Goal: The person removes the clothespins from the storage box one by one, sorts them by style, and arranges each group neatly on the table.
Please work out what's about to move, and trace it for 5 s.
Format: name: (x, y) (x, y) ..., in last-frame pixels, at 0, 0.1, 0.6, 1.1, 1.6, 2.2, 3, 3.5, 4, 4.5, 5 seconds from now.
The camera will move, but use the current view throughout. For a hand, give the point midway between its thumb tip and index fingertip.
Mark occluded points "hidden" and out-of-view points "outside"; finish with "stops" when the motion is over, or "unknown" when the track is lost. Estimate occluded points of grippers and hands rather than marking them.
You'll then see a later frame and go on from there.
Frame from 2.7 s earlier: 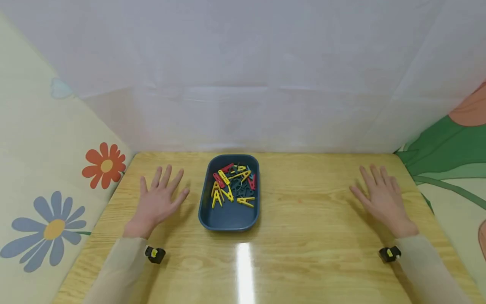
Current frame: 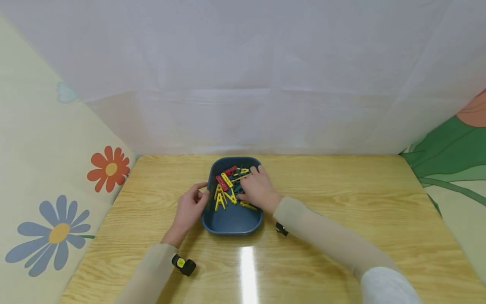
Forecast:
dark green plastic clip: hidden hidden hidden hidden hidden (238, 180) (282, 154) (293, 160) (292, 163) stops
right hand: (226, 193) (227, 194) (227, 195) (225, 194) (224, 194) (229, 192) (266, 164) (276, 167) (275, 170) (275, 170) (281, 170)

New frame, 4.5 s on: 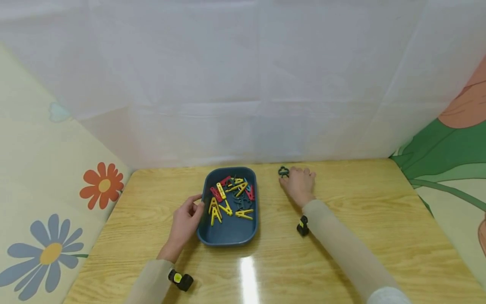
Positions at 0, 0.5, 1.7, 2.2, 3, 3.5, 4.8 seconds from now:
right hand: (269, 179) (275, 178) (259, 180) (234, 199) (229, 213) stops

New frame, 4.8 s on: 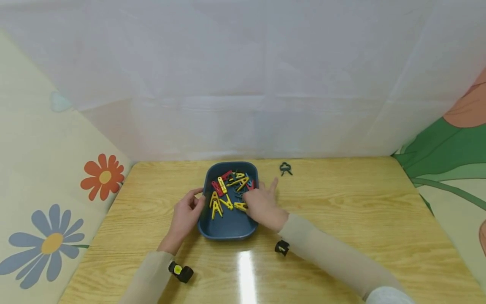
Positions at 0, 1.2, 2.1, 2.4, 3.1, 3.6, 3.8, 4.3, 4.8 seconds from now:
yellow clothespin: (241, 207) (284, 180) (288, 187) stops
right hand: (231, 208) (268, 184) (272, 190) (270, 189) (272, 186) (268, 181) (262, 180) (243, 182) (229, 188)

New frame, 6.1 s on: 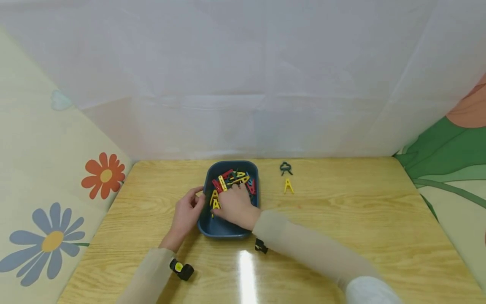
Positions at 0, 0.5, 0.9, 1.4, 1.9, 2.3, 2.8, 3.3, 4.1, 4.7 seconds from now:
yellow clothespin: (216, 206) (215, 206) (216, 206) (218, 206) (223, 204) (231, 198) (262, 179) (294, 176) (302, 185) (301, 186)
right hand: (204, 210) (202, 212) (199, 211) (208, 211) (218, 205) (225, 202) (253, 188) (280, 182) (288, 191) (286, 192)

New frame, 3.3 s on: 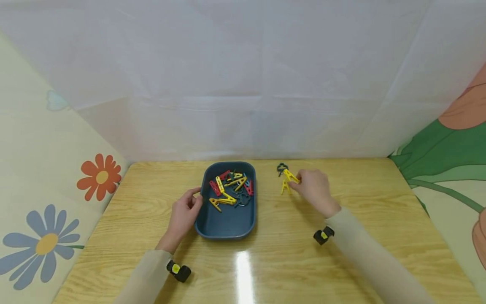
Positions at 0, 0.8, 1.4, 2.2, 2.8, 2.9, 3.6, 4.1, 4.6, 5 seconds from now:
yellow clothespin: (291, 177) (299, 186) stops
right hand: (277, 182) (285, 192) (283, 192) (285, 186) (260, 181) (254, 182) (216, 194) (209, 206) stops

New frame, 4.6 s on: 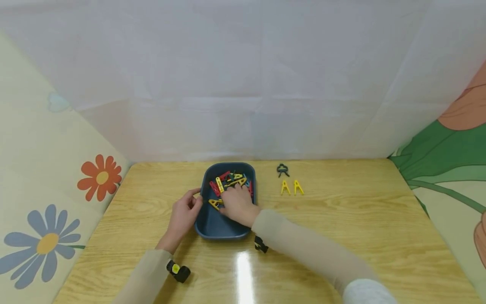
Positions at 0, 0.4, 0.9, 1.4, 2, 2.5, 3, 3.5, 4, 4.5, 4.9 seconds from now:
orange-yellow clothespin: (215, 203) (215, 205) (214, 204) (217, 202) (233, 196) (263, 196) (283, 203) (287, 209) stops
right hand: (207, 206) (206, 208) (203, 208) (206, 207) (223, 203) (248, 202) (268, 210) (271, 215) stops

